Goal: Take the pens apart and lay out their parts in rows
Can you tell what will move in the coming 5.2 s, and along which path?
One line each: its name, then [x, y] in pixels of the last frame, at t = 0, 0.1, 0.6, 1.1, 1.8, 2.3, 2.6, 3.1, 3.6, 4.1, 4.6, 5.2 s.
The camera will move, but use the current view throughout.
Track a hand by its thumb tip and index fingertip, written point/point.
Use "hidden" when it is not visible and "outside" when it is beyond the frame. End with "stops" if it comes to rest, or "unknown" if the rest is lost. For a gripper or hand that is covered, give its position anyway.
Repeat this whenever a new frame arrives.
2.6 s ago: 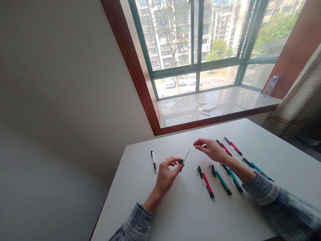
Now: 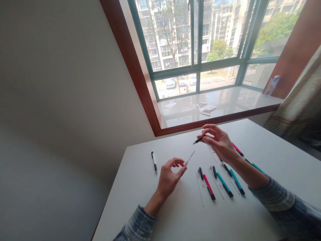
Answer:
black pen grip section: [199, 140] [203, 140] [199, 142] [197, 144] [198, 146] [195, 149] [195, 151] [191, 156] [190, 159] stops
right hand: [204, 138]/[203, 128] [205, 136]/[204, 126] [200, 141]/[196, 141] [197, 147]/[197, 145] [200, 147]/[200, 139] [198, 151]/[197, 143] [196, 153]/[195, 145] [193, 159]/[192, 152] [191, 159]/[193, 158] [193, 154]/[194, 157] [194, 158]/[196, 161] [193, 159]/[197, 163]

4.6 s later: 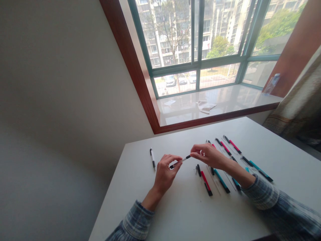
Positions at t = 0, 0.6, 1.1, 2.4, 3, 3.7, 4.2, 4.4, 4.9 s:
white pen barrel: [180, 161] [179, 162] [179, 162] [196, 154] [193, 155] [192, 151] [179, 156] [173, 157] [158, 158]
black pen grip section: [188, 157] [188, 158] [188, 159] [197, 143] [195, 144] [197, 142] [188, 158] [181, 161] [161, 163]
left hand: [181, 162]/[183, 161] [181, 162]/[184, 156] [181, 162]/[186, 159] [190, 171]/[191, 158] [190, 173]/[191, 162] [186, 165]/[186, 157] [168, 153]/[169, 150] [159, 153]/[161, 147] [150, 153]/[149, 145]
right hand: [191, 156]/[193, 158] [190, 156]/[194, 160] [190, 156]/[195, 161] [198, 139]/[197, 142] [196, 142]/[194, 144] [199, 139]/[198, 141] [191, 161]/[191, 162] [186, 164]/[183, 164] [163, 166]/[160, 162]

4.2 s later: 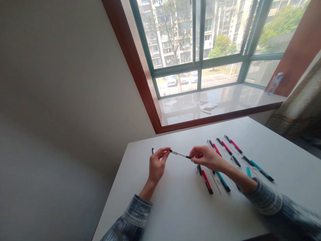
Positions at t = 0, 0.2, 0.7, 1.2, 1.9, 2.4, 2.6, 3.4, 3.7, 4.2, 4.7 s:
white pen barrel: [180, 155] [174, 155] [160, 156] [156, 155] stops
black pen grip section: [189, 157] [182, 160] [163, 161] [158, 161] hidden hidden hidden hidden hidden [158, 164] [158, 164]
black pen grip section: [200, 170] [200, 170] [200, 170] [200, 170] [200, 170] [200, 170] [200, 170] [200, 170] [200, 169] [189, 163] [181, 163]
left hand: [170, 152]/[171, 150] [161, 152]/[163, 146] [152, 152]/[151, 145] [154, 152]/[153, 145] [169, 157]/[173, 152] [172, 157]/[177, 156] [175, 158]/[179, 158] [177, 159]/[181, 160] [177, 160]/[181, 160] [184, 163]/[184, 159] [185, 165]/[186, 164]
right hand: [192, 160]/[192, 160] [187, 163]/[184, 162] [165, 165]/[162, 161] [157, 165]/[156, 158] [199, 159]/[199, 161] [197, 163]/[197, 164] [199, 169]/[201, 166] [199, 164]/[196, 164] [199, 165]/[196, 165] [193, 162]/[191, 163] [198, 171]/[195, 168]

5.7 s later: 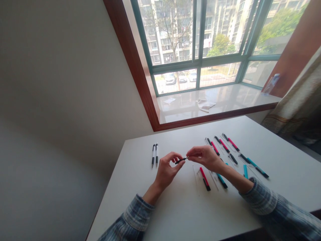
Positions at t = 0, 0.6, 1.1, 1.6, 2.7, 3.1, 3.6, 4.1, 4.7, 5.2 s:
black pen grip section: [181, 160] [181, 162] [181, 163] [182, 163] [184, 154] [183, 156] [180, 157] [182, 160] [181, 161] [178, 156]
red pen barrel with black clip: [205, 179] [205, 179] [205, 179] [205, 179] [205, 179] [205, 179] [205, 179] [204, 173] [184, 166] [183, 160]
small metal pen tip: [187, 158] [187, 161] [187, 161] [187, 161] [190, 154] [185, 161] [183, 164] [184, 168] hidden hidden
right hand: [188, 160]/[186, 158] [188, 158]/[192, 166] [188, 161]/[190, 166] [188, 160]/[189, 164] [190, 155]/[192, 159] [186, 163]/[189, 169] [205, 186]/[193, 152] [208, 185]/[194, 156] [190, 175]/[178, 153] [198, 167]/[195, 168]

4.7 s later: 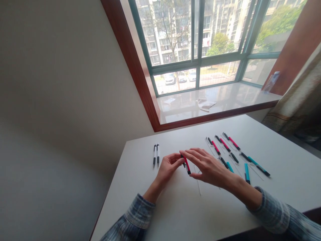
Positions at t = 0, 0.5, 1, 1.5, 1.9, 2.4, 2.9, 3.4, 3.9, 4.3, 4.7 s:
black pen grip section: [183, 160] [180, 156] stops
red pen barrel with black clip: [187, 165] [186, 159] [184, 159] [181, 160] [180, 160] [180, 160] [179, 157] [180, 159] stops
right hand: [192, 173]/[180, 152] [200, 166]/[197, 166] [201, 176]/[203, 181] [192, 157]/[187, 157] [184, 152]/[183, 151] [183, 156]/[180, 155] [196, 168]/[195, 169] [195, 162]/[194, 164] [183, 155]/[182, 153] [190, 159]/[187, 159] [197, 164]/[195, 166]

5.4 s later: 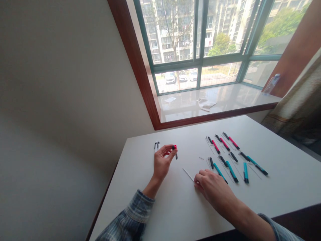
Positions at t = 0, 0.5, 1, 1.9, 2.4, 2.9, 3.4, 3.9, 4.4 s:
black pen grip section: [174, 147] [175, 148] [178, 153] [177, 151] [179, 152] stops
thin pen refill: [191, 177] [196, 171] [186, 142] [178, 147] [184, 146] stops
left hand: [178, 150]/[176, 148] [179, 150]/[178, 148] [183, 154]/[182, 153] stops
right hand: [198, 181]/[198, 186] [203, 171]/[198, 171] [185, 147]/[184, 147] [202, 154]/[202, 156] [191, 142]/[189, 140] [191, 142]/[193, 140] [191, 142]/[193, 139] [190, 143]/[191, 140] [188, 147]/[189, 143]

